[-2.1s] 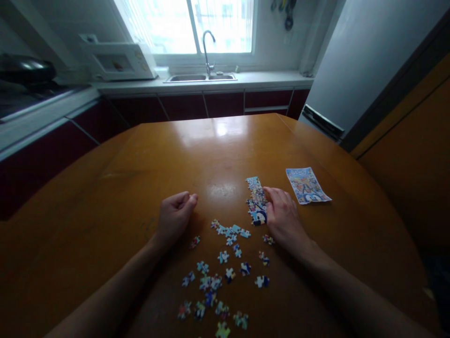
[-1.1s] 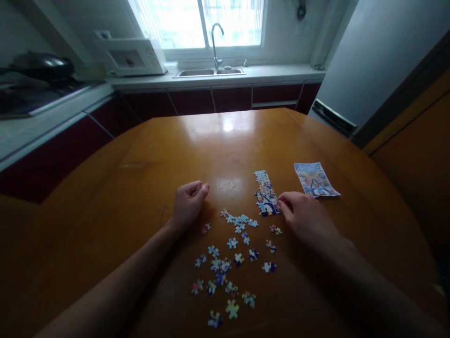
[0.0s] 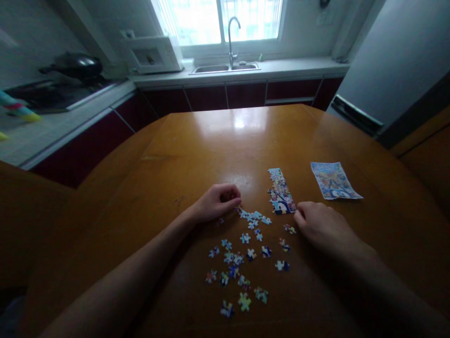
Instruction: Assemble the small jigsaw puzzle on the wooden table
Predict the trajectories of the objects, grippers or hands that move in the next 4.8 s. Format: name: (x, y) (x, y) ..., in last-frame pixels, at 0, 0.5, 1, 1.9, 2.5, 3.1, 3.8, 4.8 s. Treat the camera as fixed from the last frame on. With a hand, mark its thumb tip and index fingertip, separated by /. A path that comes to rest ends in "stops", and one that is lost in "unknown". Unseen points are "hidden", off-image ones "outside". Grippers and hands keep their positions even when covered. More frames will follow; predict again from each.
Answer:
pink and white jigsaw piece: (238, 208) (240, 205) (244, 188) (271, 181) stops
left hand: (241, 201)/(239, 203) (239, 208)/(245, 207) (244, 186)/(241, 187) (272, 182)/(272, 182) (269, 171)/(270, 182) (272, 176)/(273, 187) stops
right hand: (296, 212)/(299, 221) (295, 211)/(299, 219) (294, 209)/(296, 216) (294, 206)/(295, 216) (294, 207)/(295, 217) (294, 207)/(295, 217) (294, 207)/(295, 217) (296, 193)/(292, 201)

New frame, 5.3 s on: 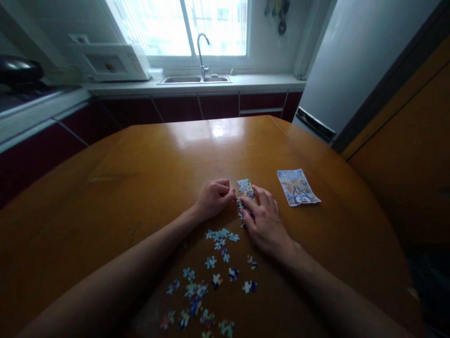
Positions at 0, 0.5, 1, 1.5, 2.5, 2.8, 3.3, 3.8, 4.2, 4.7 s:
left hand: (236, 190)/(232, 203) (236, 190)/(231, 204) (234, 187)/(235, 199) (235, 186)/(238, 197) (228, 177)/(232, 189) (228, 177)/(232, 189) (228, 178)/(233, 191) stops
right hand: (245, 210)/(240, 198) (245, 210)/(238, 195) (246, 210)/(239, 195) (252, 205)/(247, 194) (263, 200)/(256, 194) (263, 200)/(256, 195) (262, 202)/(257, 197) stops

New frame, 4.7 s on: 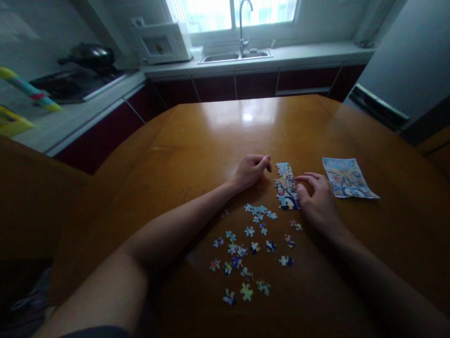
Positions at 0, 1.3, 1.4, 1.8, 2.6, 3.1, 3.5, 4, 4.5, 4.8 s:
reddish multicolored jigsaw piece: (226, 213) (226, 213) (226, 213) (246, 198) (282, 170) (279, 172) (277, 173) stops
left hand: (270, 157)/(270, 172) (256, 144)/(260, 157) (256, 144)/(260, 157) (256, 143)/(259, 156) (273, 160)/(274, 164) (277, 172)/(279, 172) (275, 173)/(279, 174) (277, 174)/(277, 175) (269, 173)/(280, 178) (262, 170)/(277, 167)
right hand: (299, 185)/(295, 180) (283, 193)/(280, 186) (261, 207)/(254, 205) (223, 214)/(224, 217) (284, 167)/(285, 169) (280, 171)/(279, 173) (280, 172)/(279, 174) (280, 172)/(279, 173) (297, 164)/(288, 165) (297, 165)/(287, 166)

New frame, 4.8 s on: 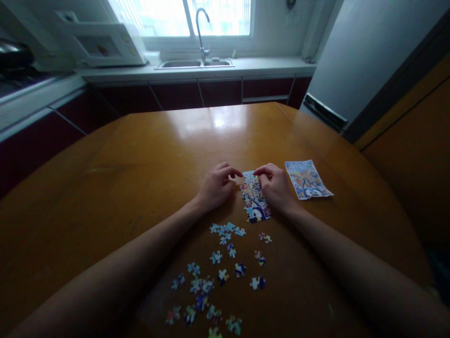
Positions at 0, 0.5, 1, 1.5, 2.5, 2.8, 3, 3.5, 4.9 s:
blue patterned jigsaw piece: (193, 269) (193, 269) (193, 269) (193, 269) (193, 269) (193, 269) (193, 269) (194, 271) (246, 176)
left hand: (229, 183)/(244, 179) (233, 185)/(245, 190) (230, 183)/(240, 189) (232, 185)/(243, 190) (227, 177)/(239, 178) (227, 176)/(239, 177) (226, 175)/(237, 176) (226, 174)/(236, 175) (242, 179)/(242, 178)
right hand: (262, 174)/(253, 177) (254, 183)/(245, 189) (263, 176)/(253, 182) (255, 185)/(244, 191) (260, 179)/(250, 181) (260, 179)/(250, 181) (254, 181)/(246, 181) (198, 272)/(201, 272) (248, 176)/(247, 177)

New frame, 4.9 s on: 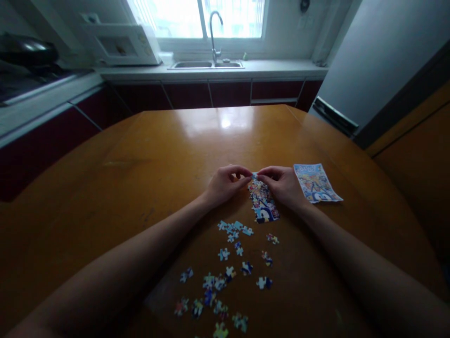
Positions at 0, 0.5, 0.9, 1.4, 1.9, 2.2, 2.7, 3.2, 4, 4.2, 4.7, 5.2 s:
blue patterned jigsaw piece: (255, 176) (253, 177) (256, 176) (250, 177) (251, 179) (250, 180) (251, 179) (252, 179) (229, 214) stops
left hand: (250, 179)/(251, 177) (250, 179)/(253, 177) (239, 174)/(242, 175) (246, 175)/(248, 174) (250, 179)/(249, 179) (245, 168)/(249, 170) (235, 161)/(243, 166) stops
right hand: (257, 176)/(256, 177) (254, 179)/(254, 178) (260, 172)/(258, 176) (254, 180)/(254, 177) (253, 183)/(252, 180) (254, 183)/(253, 181) (254, 182)/(252, 180) (256, 181)/(253, 181) (236, 211)/(233, 218) (248, 212)/(248, 220) (256, 231)/(252, 235) (257, 236)/(257, 239)

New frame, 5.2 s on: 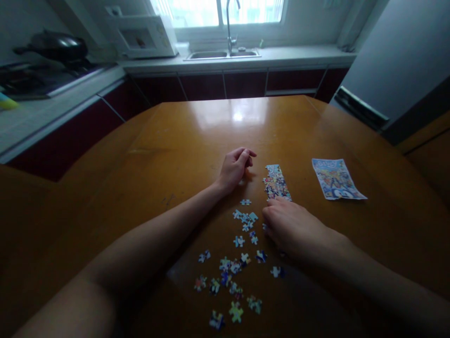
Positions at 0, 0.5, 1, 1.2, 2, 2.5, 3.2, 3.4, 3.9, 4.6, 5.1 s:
light blue jigsaw piece: (245, 218) (245, 218) (245, 218) (245, 218) (245, 218) (245, 218) (244, 216) (251, 196) (270, 169) stops
left hand: (249, 150)/(256, 157) (249, 151)/(257, 157) (250, 151)/(256, 157) (249, 151)/(256, 158) (249, 151)/(256, 158) (249, 151)/(256, 158) (250, 151)/(256, 158) (250, 152)/(256, 157) (267, 173)/(267, 171) (262, 172)/(265, 173) (261, 174)/(269, 180)
right hand: (271, 227)/(271, 230) (254, 220)/(254, 226) (256, 224)/(251, 224) (255, 224)/(252, 224) (256, 226)/(253, 224) (261, 206)/(255, 212) (249, 217)/(246, 219) (257, 194)/(252, 198) (271, 170)/(271, 171) (278, 165)/(274, 166) (278, 165)/(273, 167)

